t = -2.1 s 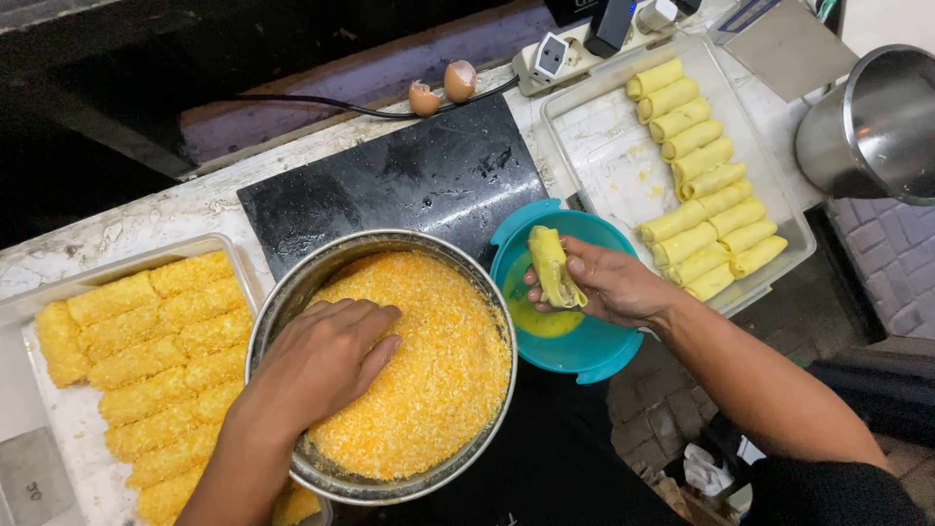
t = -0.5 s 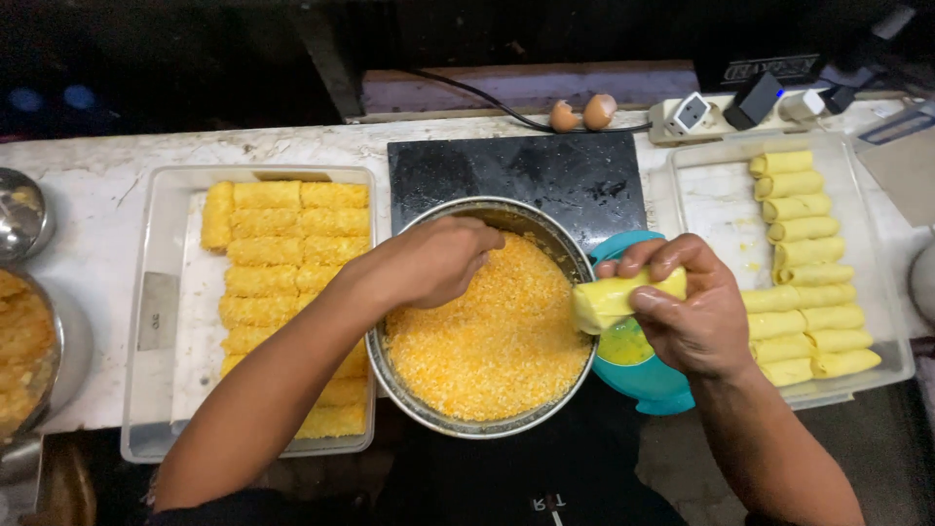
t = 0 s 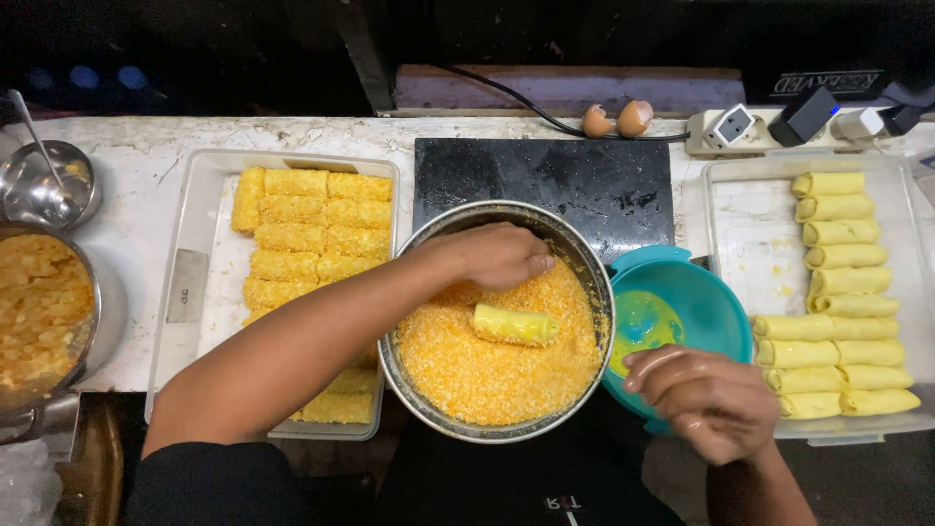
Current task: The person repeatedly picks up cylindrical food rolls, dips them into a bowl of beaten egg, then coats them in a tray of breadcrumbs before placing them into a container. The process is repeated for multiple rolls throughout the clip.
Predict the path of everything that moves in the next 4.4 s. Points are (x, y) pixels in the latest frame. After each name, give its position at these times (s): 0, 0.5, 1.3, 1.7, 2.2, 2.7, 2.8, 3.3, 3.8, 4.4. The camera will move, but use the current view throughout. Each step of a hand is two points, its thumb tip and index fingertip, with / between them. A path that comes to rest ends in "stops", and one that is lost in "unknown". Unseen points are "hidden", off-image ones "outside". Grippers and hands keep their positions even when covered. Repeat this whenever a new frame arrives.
yellow food roll: (514, 324) (514, 324) hidden hidden (507, 269) (509, 252) (507, 252) (529, 273) (518, 293) (503, 319)
left hand: (553, 268)/(545, 257) (569, 294)/(568, 298) (546, 326)/(510, 229) (529, 334)/(508, 253) (537, 302)/(477, 244) (534, 254)/(478, 234) (535, 256)/(485, 232) (566, 291)/(530, 265) (560, 284)/(539, 297) (559, 274)/(545, 269)
right hand: (674, 414)/(658, 413) (686, 352)/(685, 352) (677, 345)/(672, 348) (676, 349)/(669, 351) (672, 357)/(661, 357) (665, 357)/(651, 358) (662, 356)/(648, 357) (659, 356)/(644, 355) stops

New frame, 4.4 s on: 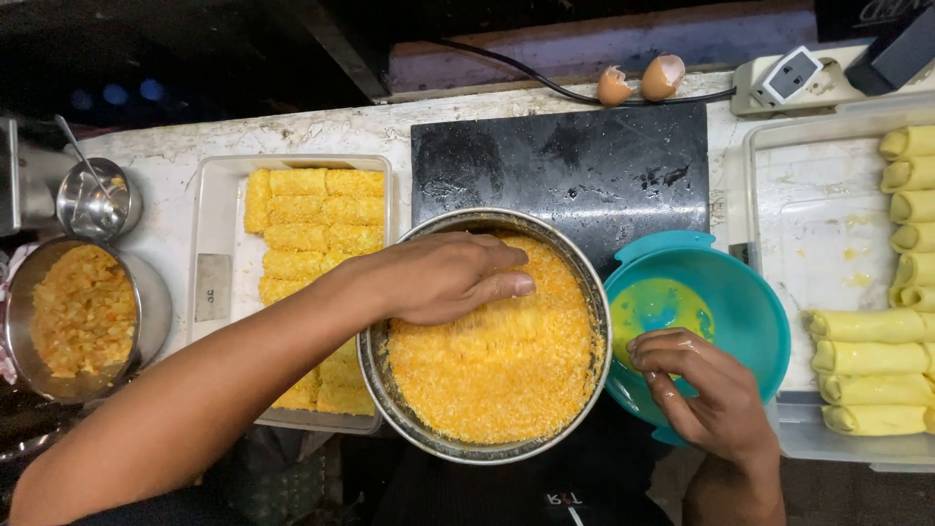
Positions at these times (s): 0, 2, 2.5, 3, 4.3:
yellow food roll: (475, 333) (213, 261) (256, 269) stops
yellow food roll: (868, 326) hidden (662, 314) (664, 333) (679, 312)
left hand: (527, 289)/(532, 272) (252, 269)/(233, 256) (254, 270)/(243, 277) (410, 309)/(414, 249) (512, 357)/(526, 332)

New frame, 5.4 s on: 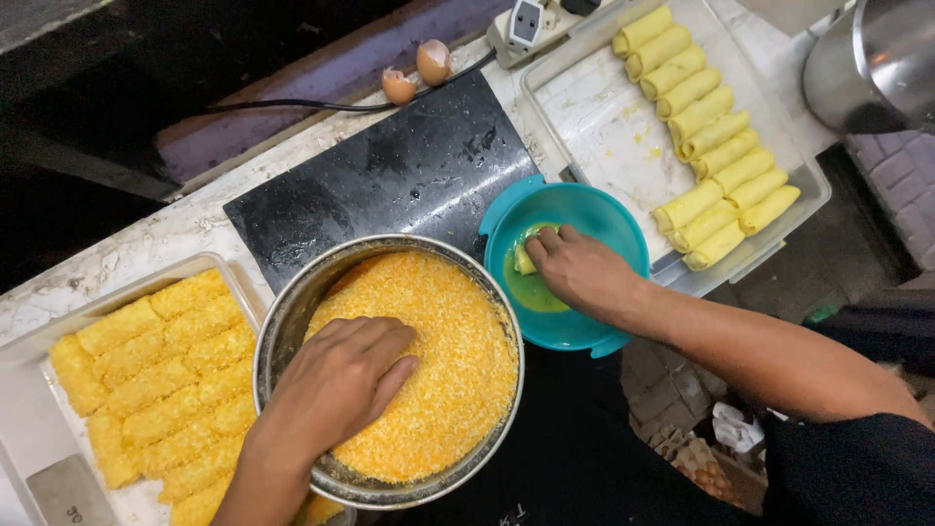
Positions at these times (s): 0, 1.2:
right hand: (561, 266)/(543, 251) (536, 293)/(523, 273)

